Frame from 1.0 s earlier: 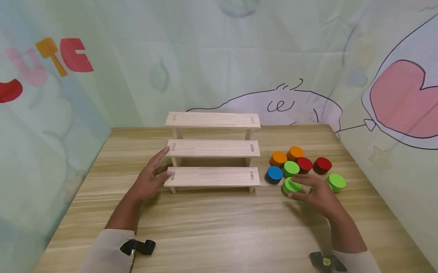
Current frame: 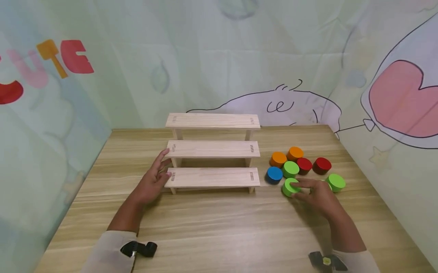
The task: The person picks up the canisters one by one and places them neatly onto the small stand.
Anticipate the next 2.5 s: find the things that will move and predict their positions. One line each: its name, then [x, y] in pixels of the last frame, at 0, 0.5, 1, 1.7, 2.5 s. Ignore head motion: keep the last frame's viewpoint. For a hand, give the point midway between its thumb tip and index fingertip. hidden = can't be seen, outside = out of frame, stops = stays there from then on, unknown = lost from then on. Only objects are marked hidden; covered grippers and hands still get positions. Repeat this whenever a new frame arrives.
green round canister: [292, 187] [292, 187] [294, 182] [279, 148] [233, 100]
right hand: [281, 188] [282, 188] [283, 182] [270, 149] [225, 102]

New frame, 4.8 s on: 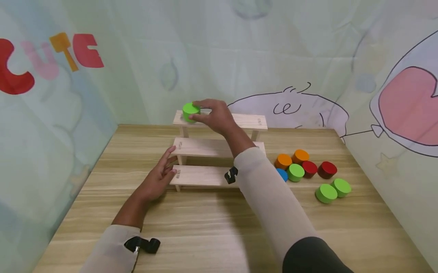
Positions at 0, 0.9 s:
right hand: [184, 111] [205, 107]

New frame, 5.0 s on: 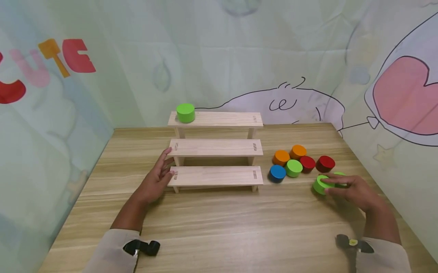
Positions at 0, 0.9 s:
green round canister: [322, 184] [322, 168]
right hand: [311, 184] [311, 166]

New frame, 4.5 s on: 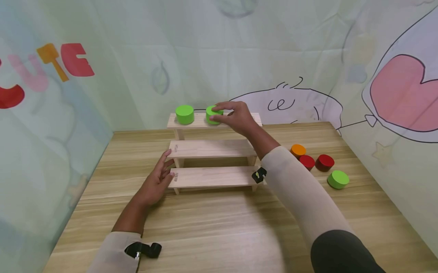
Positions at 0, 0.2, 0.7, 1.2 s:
right hand: [203, 115] [203, 115] [206, 113] [221, 115]

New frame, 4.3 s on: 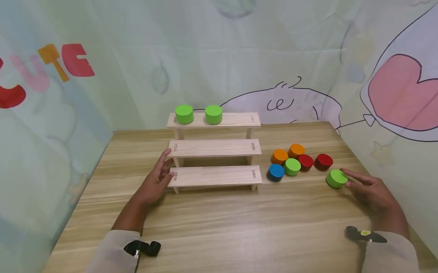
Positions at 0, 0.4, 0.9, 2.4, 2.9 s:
green round canister: [336, 179] [336, 179] [336, 178] [320, 131] [299, 109]
right hand: [333, 175] [329, 177] [328, 176] [315, 131] [294, 108]

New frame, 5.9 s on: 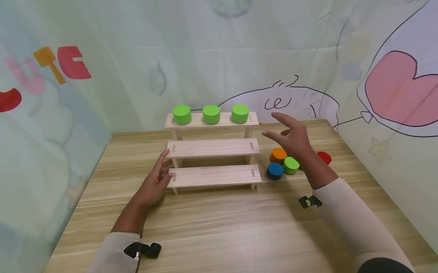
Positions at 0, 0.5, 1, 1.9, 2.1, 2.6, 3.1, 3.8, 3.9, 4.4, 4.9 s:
green round canister: [291, 165] [291, 165] [291, 165] [291, 165] [291, 165] [291, 165] [291, 165] [294, 160] [295, 158] [290, 150] [270, 139]
right hand: [258, 122] [267, 141] [273, 154] [280, 162] [280, 164] [280, 167] [280, 166] [284, 159] [285, 157] [280, 152] [261, 141]

